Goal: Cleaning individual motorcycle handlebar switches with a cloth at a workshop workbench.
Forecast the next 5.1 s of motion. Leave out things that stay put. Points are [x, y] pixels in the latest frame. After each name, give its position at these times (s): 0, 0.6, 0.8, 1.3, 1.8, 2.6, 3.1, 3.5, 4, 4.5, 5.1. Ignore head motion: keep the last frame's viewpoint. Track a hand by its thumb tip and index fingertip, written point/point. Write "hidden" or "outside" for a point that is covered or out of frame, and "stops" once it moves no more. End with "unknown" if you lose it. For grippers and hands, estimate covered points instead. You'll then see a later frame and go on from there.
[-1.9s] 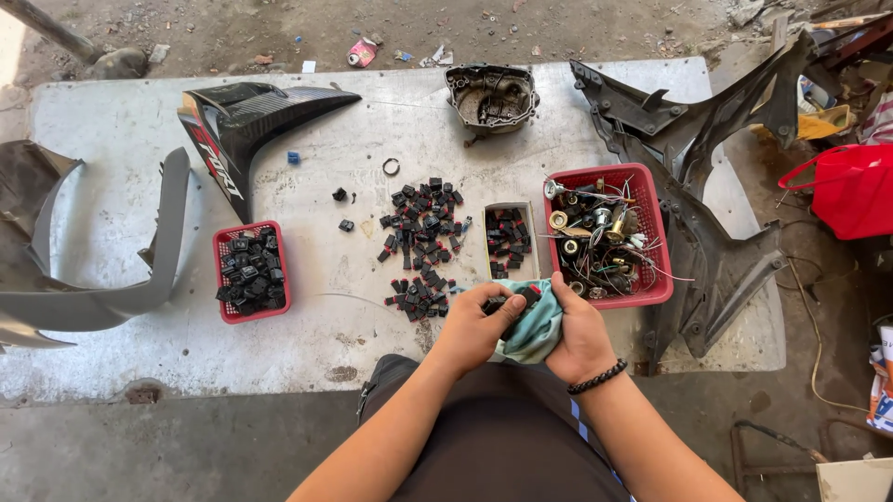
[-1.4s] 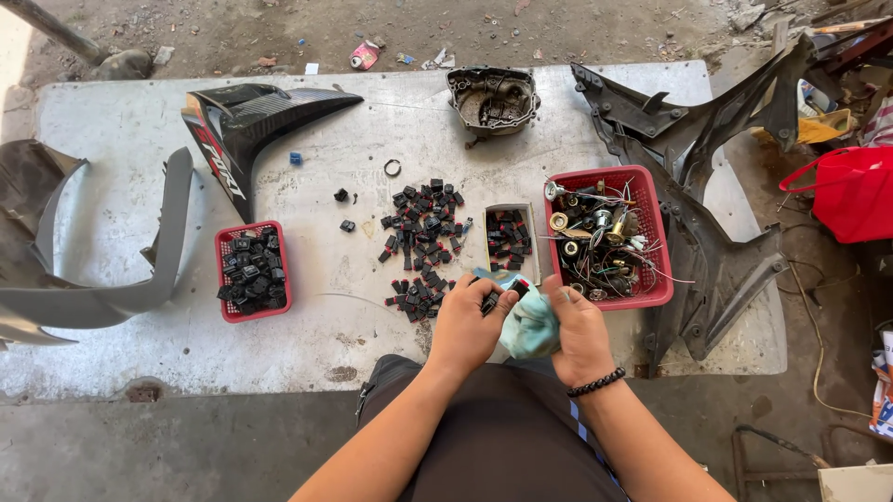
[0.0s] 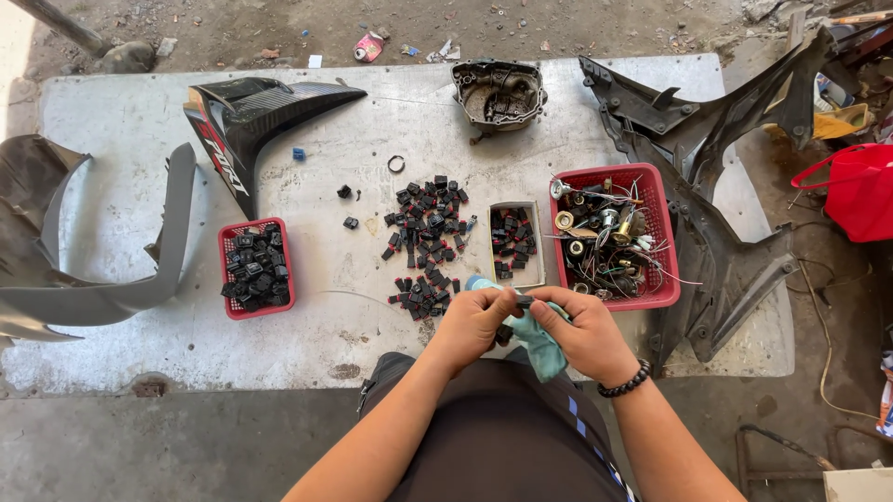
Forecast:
teal cleaning cloth: [539, 342] [541, 297] [528, 284] [544, 290] [549, 294] [527, 306] [537, 351] [535, 322] [517, 348] [530, 339] [528, 329]
black switch with red button: [523, 300] [529, 294] [530, 297] [526, 291] [524, 288] [529, 289] [532, 289] [521, 299] [507, 312] [535, 295] hidden
left hand: [517, 289]/[517, 322] [519, 300]/[519, 312] [526, 303]/[522, 320] [520, 293]/[514, 314] [517, 289]/[516, 312] [518, 310]/[515, 315] [522, 296]/[520, 304] [513, 284]/[512, 293] [505, 274]/[520, 289] [543, 306]/[542, 294] [525, 294]/[534, 302]
right hand: [531, 303]/[515, 302] [543, 305]/[555, 252] [531, 306]/[530, 277] [580, 280]/[570, 257] [588, 249]/[560, 251] [540, 281]/[538, 295] [539, 304]/[532, 300] [561, 273]/[542, 292] [494, 329]/[501, 307] [554, 280]/[549, 312] [526, 304]/[524, 282]

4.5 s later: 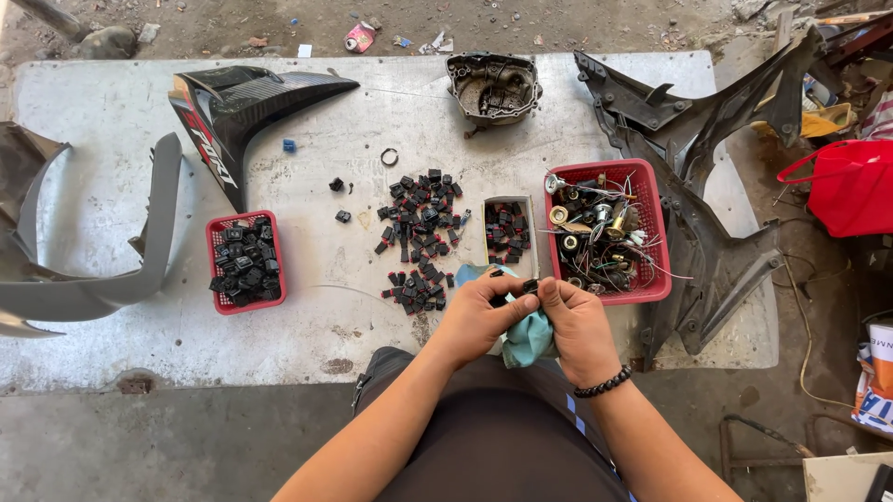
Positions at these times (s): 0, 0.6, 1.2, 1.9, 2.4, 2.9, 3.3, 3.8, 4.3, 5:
teal cleaning cloth: [523, 332] [523, 321] [530, 328] [525, 337] [534, 317] [531, 308] [515, 300] [516, 285] [522, 329] [516, 281]
black switch with red button: [529, 287] hidden hidden [524, 294] [516, 298] [508, 303] [502, 307] [517, 294] [525, 284] hidden
left hand: [537, 298]/[536, 287] [519, 287]/[528, 294] [533, 290]/[536, 299] [516, 284]/[529, 288] [487, 280]/[489, 245] [517, 327]/[508, 250] [512, 320]/[522, 280] [526, 306]/[529, 280] [535, 296]/[534, 282] [537, 311]/[531, 327]
right hand: [547, 272]/[542, 304] [521, 297]/[518, 274] [538, 302]/[535, 280] [538, 291]/[530, 298] [560, 277]/[551, 295] [519, 310]/[519, 300] [512, 306]/[514, 304] [542, 286]/[537, 289] [528, 298]/[526, 299] [534, 319]/[530, 307]

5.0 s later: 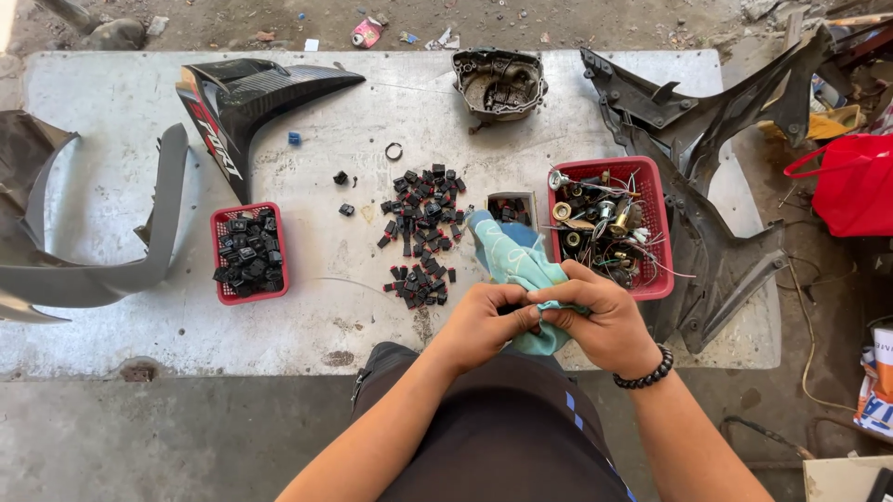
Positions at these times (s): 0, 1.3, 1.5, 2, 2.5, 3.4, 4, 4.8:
teal cleaning cloth: [522, 276] [533, 308] [530, 316] [528, 307] [521, 325] [526, 321] [543, 319] [584, 306]
black switch with red button: hidden hidden hidden [495, 296] [516, 303] [525, 291] [540, 281] [576, 299]
left hand: [542, 306]/[535, 322] [520, 306]/[502, 309] [512, 299]/[500, 298] [491, 276]/[512, 271] [503, 290]/[513, 296] [526, 302]/[509, 299] [528, 307]/[514, 299] [570, 292]/[555, 284]
right hand: [539, 313]/[535, 302] [556, 286]/[553, 283] [558, 292]/[553, 290] [505, 325]/[513, 291] [520, 311]/[524, 291] [541, 284]/[531, 275] [556, 293]/[554, 287] [590, 298]/[585, 283]

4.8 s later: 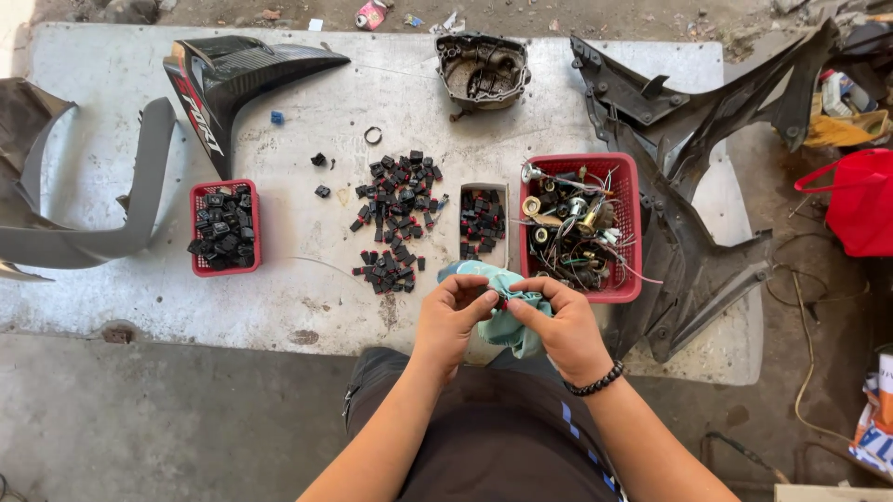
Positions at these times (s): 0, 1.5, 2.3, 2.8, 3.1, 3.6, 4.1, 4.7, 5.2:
teal cleaning cloth: [508, 310] [406, 266] [469, 267] [484, 268] [483, 278] [483, 281] [480, 270] [435, 258] [459, 253]
black switch with red button: [501, 301] [408, 272] [449, 273] [475, 273] [481, 264] [493, 251] hidden hidden hidden
handful of black and red switches: [395, 224] [395, 224] [395, 224] [395, 224] [395, 224] [395, 224] [395, 224] [395, 224] [393, 200]
left hand: [494, 294]/[486, 284] [406, 280]/[413, 274] [476, 287]/[476, 280] [470, 279]/[471, 278] [473, 271]/[473, 263] [453, 263]/[448, 248] [435, 260]/[434, 252] [414, 237]/[401, 225] [403, 202]/[383, 191]
right hand: [512, 302]/[512, 286] [399, 272]/[410, 270] [479, 273]/[479, 282] [476, 283]/[490, 277] [485, 270]/[494, 278] [510, 255]/[508, 256] [518, 261]/[518, 262] [438, 245]/[438, 243] [423, 223]/[428, 214]

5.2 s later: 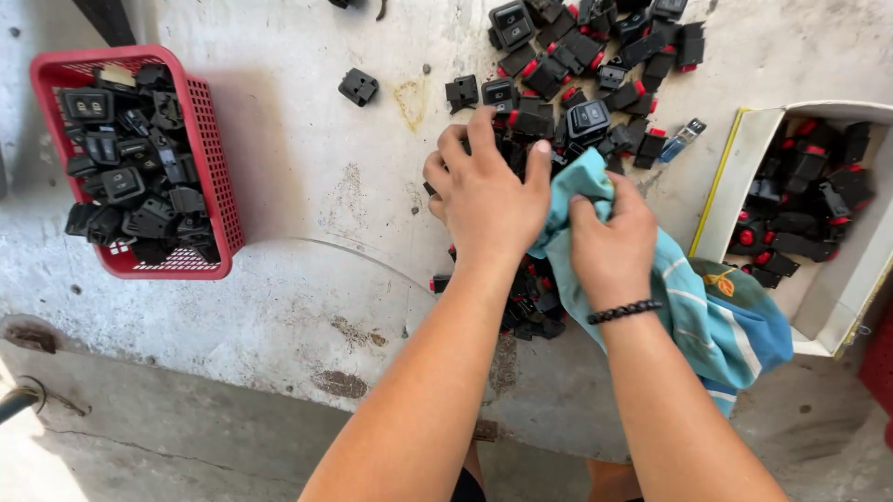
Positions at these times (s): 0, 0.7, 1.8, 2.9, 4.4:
teal cleaning cloth: [670, 300] [592, 336] hidden hidden hidden
handful of black and red switches: [513, 139] [531, 248] outside outside outside
left hand: [541, 151]/[491, 114] [530, 206]/[552, 208] unknown
right hand: [580, 202]/[591, 177] [634, 296]/[606, 246] unknown

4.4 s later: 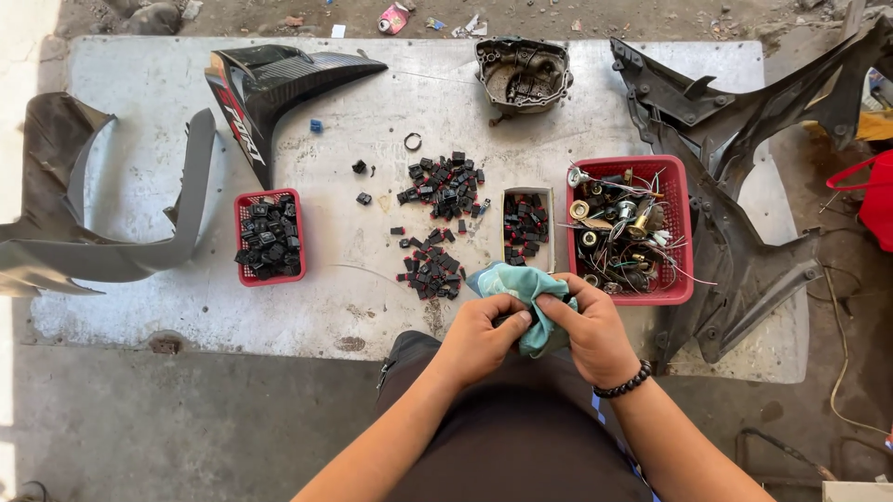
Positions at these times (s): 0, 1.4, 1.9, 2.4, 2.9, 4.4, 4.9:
teal cleaning cloth: [527, 297] [527, 293] [533, 296] [530, 298] [559, 308] [537, 330] [549, 327]
left hand: [525, 317]/[530, 322] [524, 290]/[527, 295] [526, 292]/[527, 299] [527, 300]/[529, 304] [519, 294]/[524, 304] [518, 278]/[525, 301] [536, 276]/[537, 279]
right hand: [543, 296]/[539, 287] [537, 281]/[532, 276] [542, 288]/[529, 273] [536, 271]/[530, 288] [558, 298]/[577, 320] [513, 312]/[513, 301] [540, 284]/[527, 279]

